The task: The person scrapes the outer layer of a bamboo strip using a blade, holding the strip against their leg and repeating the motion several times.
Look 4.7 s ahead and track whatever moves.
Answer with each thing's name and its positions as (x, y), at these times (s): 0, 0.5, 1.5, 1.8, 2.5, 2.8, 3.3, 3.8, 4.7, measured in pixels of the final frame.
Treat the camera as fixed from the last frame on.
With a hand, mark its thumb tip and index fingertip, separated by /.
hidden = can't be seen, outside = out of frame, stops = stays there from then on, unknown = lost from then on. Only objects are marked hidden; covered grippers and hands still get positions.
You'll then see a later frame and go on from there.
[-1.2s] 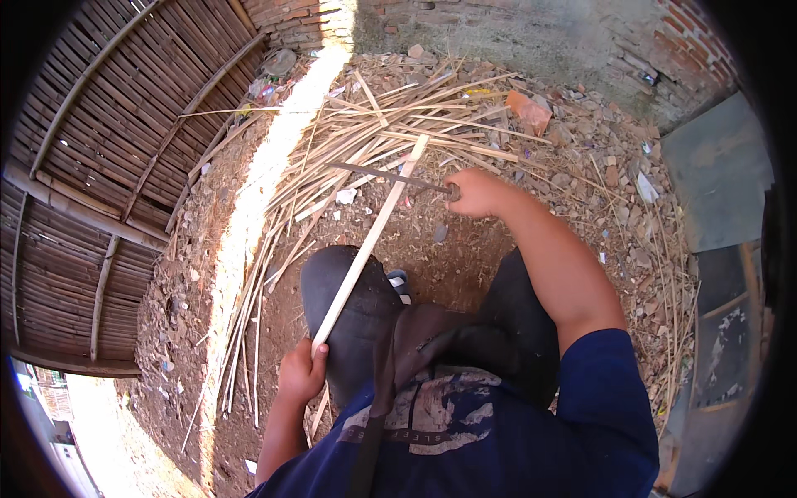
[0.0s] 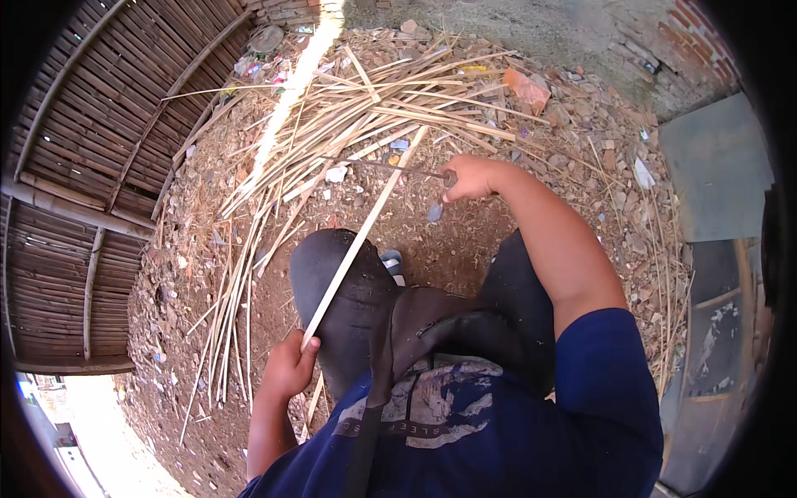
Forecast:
long pale bamboo strip: (362, 235) (362, 233) (362, 231) (358, 230) (361, 231) (361, 225) (358, 220) (359, 220) (338, 216)
long dark machete blade: (401, 169) (392, 160) (402, 167) (378, 187) (435, 88) (362, 223) (372, 189) (373, 181) (441, 120)
right hand: (446, 201)/(441, 186) (444, 196)/(441, 177) (454, 199)/(447, 189) (451, 194)/(438, 178) (468, 149)/(473, 128) (450, 206)/(437, 197) (440, 208)/(434, 201) (441, 198)/(432, 187) (483, 141)/(488, 132)

